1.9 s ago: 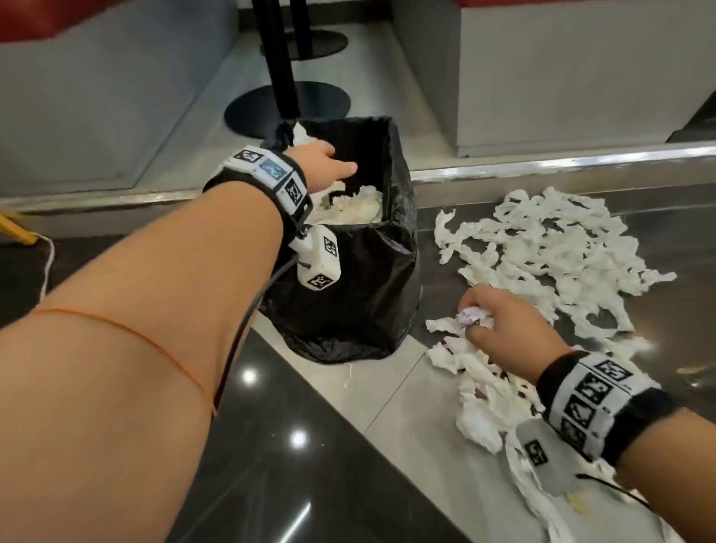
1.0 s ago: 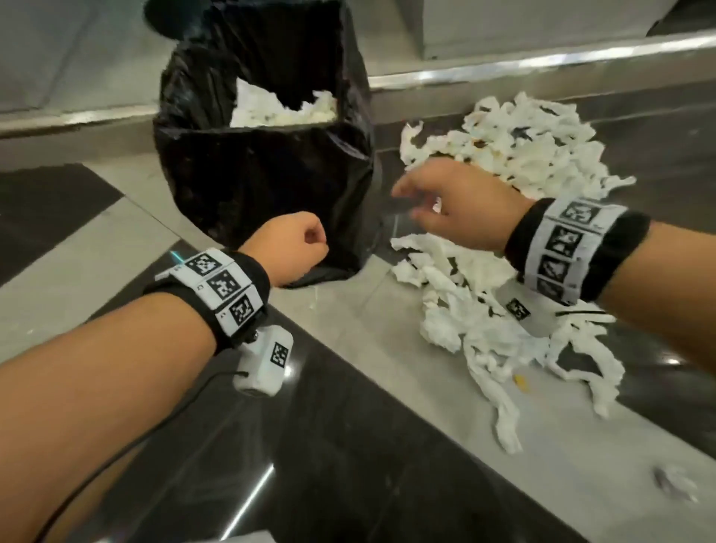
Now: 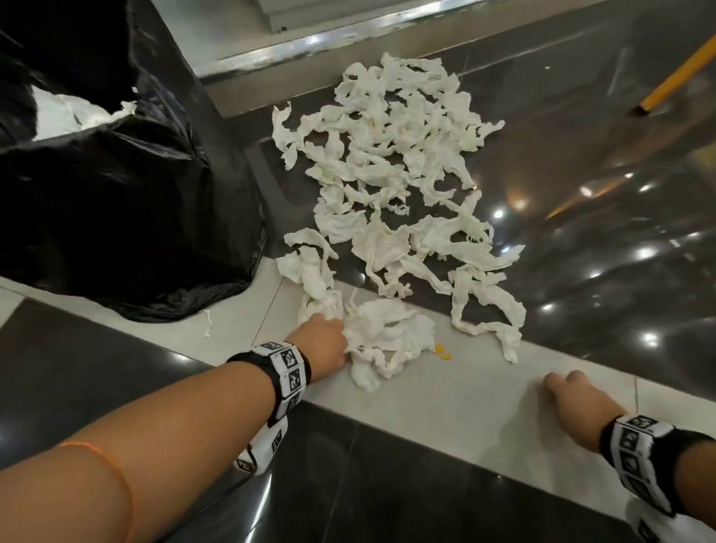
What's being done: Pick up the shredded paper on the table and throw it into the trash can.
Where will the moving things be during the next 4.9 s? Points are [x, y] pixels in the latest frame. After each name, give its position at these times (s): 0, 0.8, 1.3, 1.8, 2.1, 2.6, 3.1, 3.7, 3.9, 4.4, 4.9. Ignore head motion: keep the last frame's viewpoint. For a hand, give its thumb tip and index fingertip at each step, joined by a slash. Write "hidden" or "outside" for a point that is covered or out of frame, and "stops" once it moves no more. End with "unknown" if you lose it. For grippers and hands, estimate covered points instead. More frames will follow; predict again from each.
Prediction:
bunch of white paper shreds: [380, 334] [316, 334] [290, 329] [253, 319] [189, 349] outside outside hidden hidden hidden hidden
long white paper shreds: [492, 308] [450, 293] [457, 334] [449, 321] [379, 202] outside hidden hidden hidden hidden hidden
small wad of white paper shreds: hidden [293, 270] [293, 270] [293, 270] [293, 270] [293, 270] [293, 270] [293, 270] [293, 270] [296, 271] [308, 260]
left hand: [350, 353]/[339, 346] [293, 368]/[298, 354] [289, 350]/[290, 309] [262, 343]/[256, 338] [218, 365]/[218, 351] [74, 319]/[63, 321] outside [161, 208]/[164, 217] [206, 288]/[215, 290] [277, 284]/[265, 270] [289, 269]/[295, 269]
right hand: [555, 401]/[547, 399] [448, 312]/[457, 314] [429, 356]/[433, 343] [451, 312]/[449, 303] [372, 195]/[365, 184] outside [219, 23]/[201, 14] [364, 187]/[361, 191] [368, 213]/[365, 216] [394, 208]/[389, 212] [397, 201]/[392, 206]

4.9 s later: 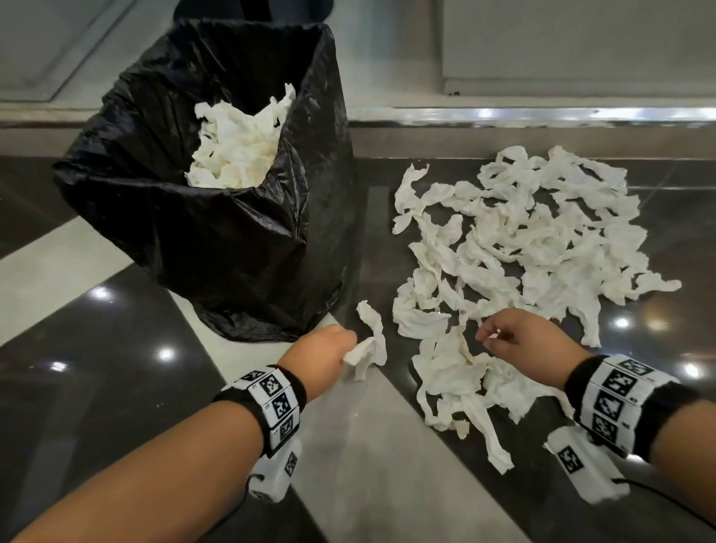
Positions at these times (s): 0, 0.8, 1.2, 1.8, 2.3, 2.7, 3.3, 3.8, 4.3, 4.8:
small wad of white paper shreds: [364, 347] [345, 377] [413, 390] [425, 380] [398, 344] [397, 352] [350, 369] [202, 141] [199, 81] hidden
clump of white paper strips: [470, 383] [444, 382] [497, 310] [528, 398] [501, 400] [568, 377] [507, 337] [535, 297] outside hidden
left hand: [340, 350]/[347, 351] [339, 376]/[337, 374] [396, 385]/[435, 368] [416, 381]/[427, 374] [373, 347]/[418, 317] [385, 352]/[394, 342] [340, 370]/[349, 366] [261, 143]/[232, 139] [217, 69]/[209, 99] [194, 22]/[179, 11]
right hand: [486, 339]/[478, 342] [445, 371]/[436, 367] [489, 293]/[492, 301] [533, 397]/[518, 348] [513, 385]/[511, 384] [578, 370]/[558, 357] [502, 339]/[526, 305] [535, 282]/[543, 262] outside [284, 52]/outside

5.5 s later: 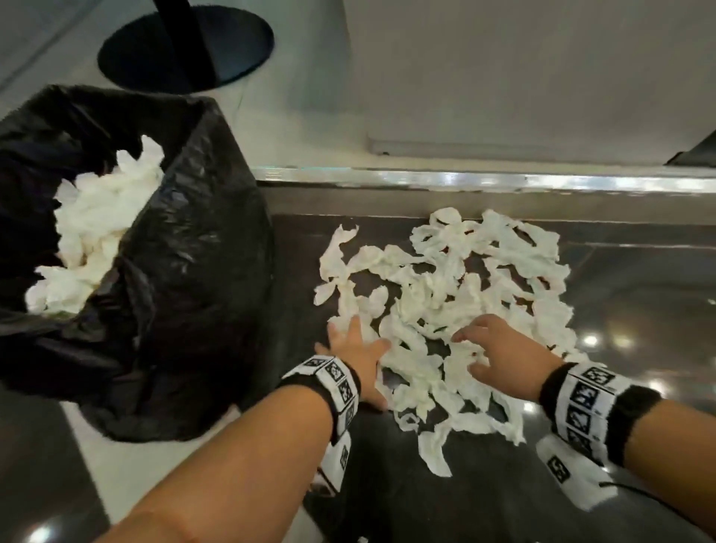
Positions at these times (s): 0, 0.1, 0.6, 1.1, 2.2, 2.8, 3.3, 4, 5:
white shredded paper pile: [459, 308] [459, 308] [426, 303] [411, 325] [441, 308] [494, 273] [525, 315] [397, 334] outside
handful of white paper shreds: [386, 358] [401, 390] [372, 375] [363, 351] [400, 412] [398, 378] [392, 348] [358, 265] [97, 201]
left hand: [388, 403]/[387, 343] [381, 408]/[379, 376] [351, 356]/[368, 355] [360, 345]/[349, 360] [374, 417]/[416, 390] [396, 383]/[388, 384] [376, 363]/[389, 339] [330, 278]/[329, 272] [106, 219]/[85, 199]
right hand: [467, 367]/[450, 340] [474, 384]/[453, 343] [458, 353]/[463, 350] [425, 326]/[436, 322] [439, 289]/[440, 288] [499, 266]/[492, 253] [512, 318]/[508, 292] [413, 351]/[391, 336] outside

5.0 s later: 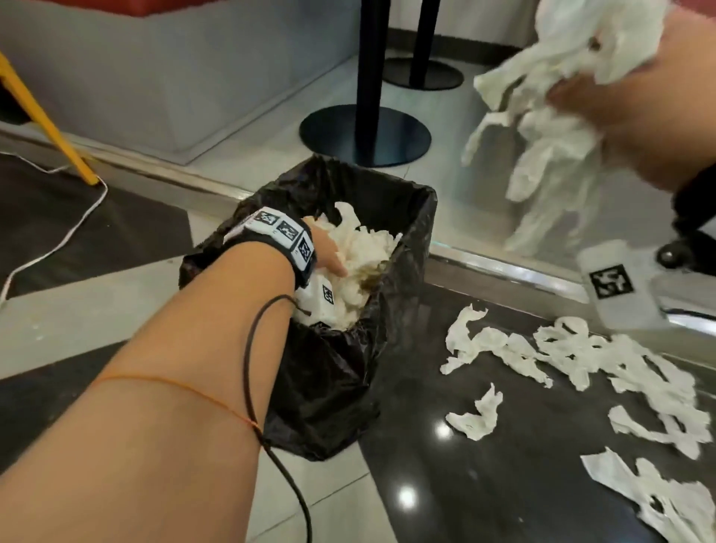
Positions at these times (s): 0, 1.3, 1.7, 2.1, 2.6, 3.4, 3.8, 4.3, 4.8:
curled white paper scrap: [478, 418] [478, 418] [478, 418] [478, 418] [492, 411] [472, 392] [372, 176] hidden hidden
wide torn white paper piece: [660, 493] [660, 493] [660, 493] [660, 493] [660, 493] [632, 459] [675, 420] [478, 165] hidden
left hand: [354, 262]/[329, 241] outside outside outside [487, 426]/[489, 428] [480, 379]/[472, 381] [388, 158]/[383, 167] [321, 193]/[329, 197] [440, 167]/[448, 176]
right hand: [533, 66]/[536, 64] outside outside outside outside [621, 451]/[629, 453] [642, 387]/[643, 376] [461, 159]/[463, 148] [515, 187]/[504, 187]

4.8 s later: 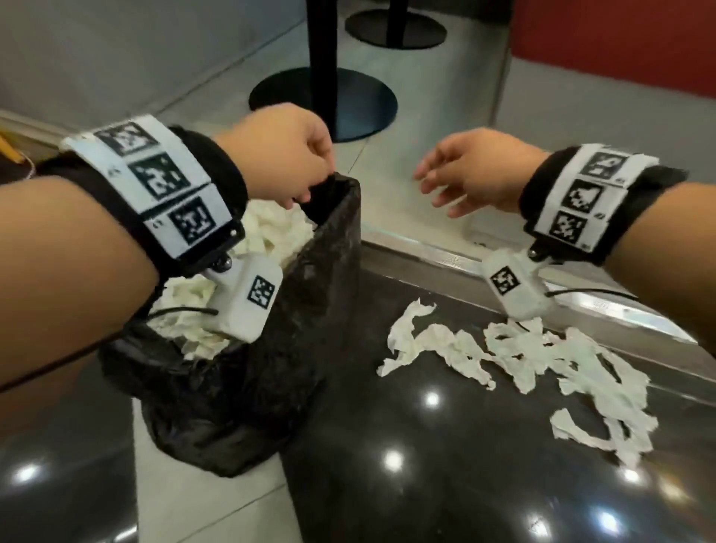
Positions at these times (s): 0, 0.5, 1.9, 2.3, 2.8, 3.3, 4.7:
twisted white paper strips: [434, 341] [449, 342] [458, 357] [475, 351] [490, 358] [485, 364] [343, 160]
tangled white paper strips: [604, 392] [604, 392] [602, 391] [603, 385] [589, 395] [579, 390] [458, 338]
left hand: [318, 156]/[329, 167] [419, 318]/[423, 319] [459, 377]/[443, 379] [467, 369]/[504, 346] [485, 373]/[468, 368] [479, 359]/[480, 346] [361, 167]/[354, 168]
right hand: [426, 177]/[410, 178] [569, 385]/[562, 389] [561, 436]/[568, 437] [581, 407]/[573, 397] [598, 361]/[597, 367] [576, 403]/[576, 376] [468, 338]/[467, 330]

